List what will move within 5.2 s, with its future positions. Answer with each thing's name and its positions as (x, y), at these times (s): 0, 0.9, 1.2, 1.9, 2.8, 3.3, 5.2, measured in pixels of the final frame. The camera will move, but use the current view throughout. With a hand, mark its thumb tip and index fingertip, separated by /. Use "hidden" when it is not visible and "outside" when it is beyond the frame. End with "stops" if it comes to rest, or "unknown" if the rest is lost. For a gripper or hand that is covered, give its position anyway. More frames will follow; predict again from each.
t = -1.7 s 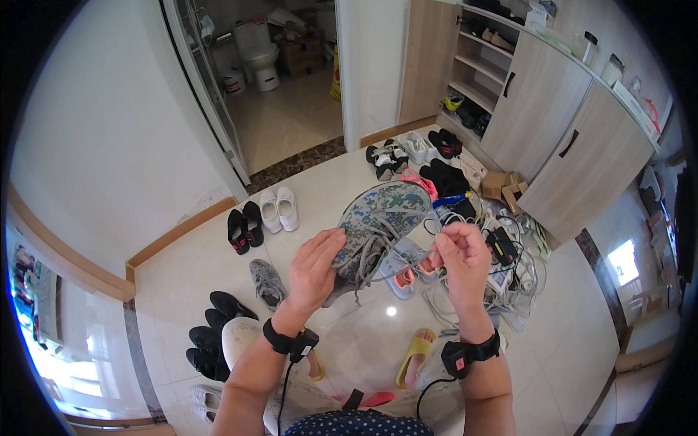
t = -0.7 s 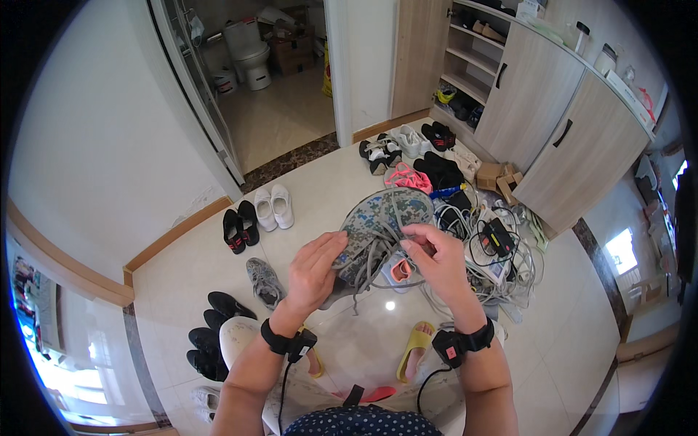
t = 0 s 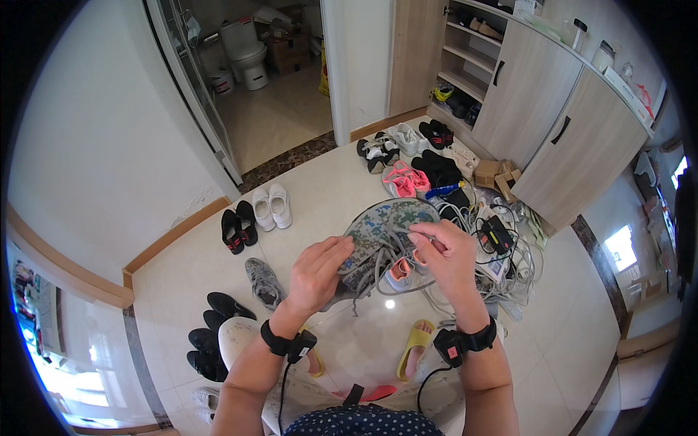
camouflage sneaker with grey laces: (377, 242) (374, 258) (374, 262) (378, 290) (373, 292) (371, 293) (322, 209)
left hand: (332, 269)/(349, 247) (344, 276)/(360, 255) (348, 278)/(364, 257) (358, 288)/(378, 272) (356, 281)/(371, 269) (352, 279)/(364, 262) (296, 238)/(290, 221)
right hand: (416, 239)/(417, 230) (401, 247)/(400, 241) (399, 253)/(398, 247) (396, 259)/(397, 256) (387, 275)/(382, 255) (391, 273)/(385, 260) (353, 328)/(358, 318)

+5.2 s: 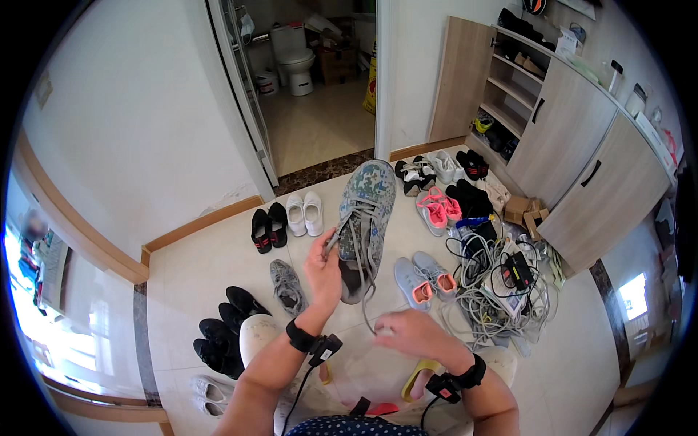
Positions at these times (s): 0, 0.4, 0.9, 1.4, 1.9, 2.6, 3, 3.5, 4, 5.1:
camouflage sneaker with grey laces: (363, 223) (378, 226) (410, 246) (433, 233) (422, 236) (417, 238) (400, 231) (384, 228) (387, 229) (391, 232)
left hand: (334, 247)/(331, 230) (346, 259)/(346, 235) (361, 275)/(369, 252) (381, 278)/(382, 263) (373, 262)/(388, 256) (352, 253)/(387, 250) (349, 245)/(380, 239) (339, 243)/(371, 233) (336, 239)/(375, 234) (340, 245)/(376, 238)
right hand: (377, 340)/(383, 331) (396, 275)/(412, 258) (438, 242)/(434, 240) (462, 234)/(459, 233) (451, 242)/(452, 235) (450, 244)/(448, 233) (422, 266)/(442, 248) (412, 269)/(419, 264) (419, 267)/(417, 250) (402, 276)/(402, 268)

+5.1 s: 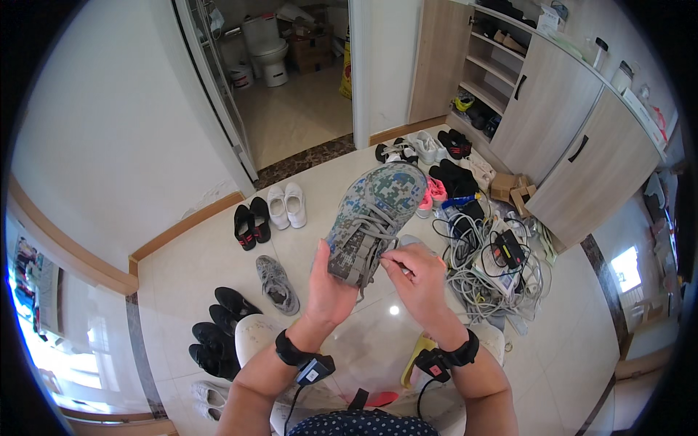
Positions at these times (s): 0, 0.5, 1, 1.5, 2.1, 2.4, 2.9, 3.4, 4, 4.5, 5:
camouflage sneaker with grey laces: (372, 220) (371, 221) (359, 217) (358, 220) (385, 241) (401, 288) (383, 235) (374, 230) (358, 238) (352, 234) (348, 223)
left hand: (319, 239)/(357, 228) (322, 240)/(355, 226) (314, 237)/(349, 223) (318, 238)/(348, 225) (344, 255)/(374, 250) (377, 279)/(400, 276) (343, 248)/(374, 241) (335, 245)/(366, 234) (348, 255)/(370, 246) (343, 249)/(362, 242) (331, 246)/(352, 230)
right hand: (387, 266)/(387, 258) (389, 262)/(390, 253) (369, 283)/(379, 278) (368, 285)/(376, 282) (397, 255)/(390, 256) (394, 252)/(387, 232) (405, 270)/(406, 262) (393, 270)/(394, 264) (388, 273)/(389, 261) (355, 325)/(342, 317) (380, 268)/(382, 259)

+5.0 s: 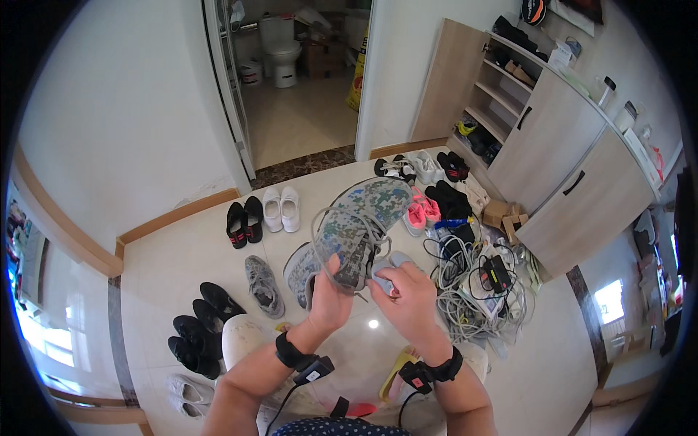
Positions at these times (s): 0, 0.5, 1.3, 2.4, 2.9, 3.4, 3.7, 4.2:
camouflage sneaker with grey laces: (351, 234) (349, 231) (369, 232) (369, 241) (362, 238) (369, 248) stops
left hand: (332, 255)/(353, 241) (326, 248)/(346, 235) (328, 248)/(357, 236) (339, 259)/(365, 250) (335, 258)/(361, 249) (351, 268)/(356, 259) (355, 274)/(361, 269) (350, 268)/(355, 258)
right hand: (379, 281)/(382, 273) (350, 355)/(352, 353) (395, 273)/(395, 266) (382, 277)/(386, 271) (380, 280)/(385, 271) (375, 283)/(379, 275) (376, 282)/(381, 274) (383, 280)/(390, 267)

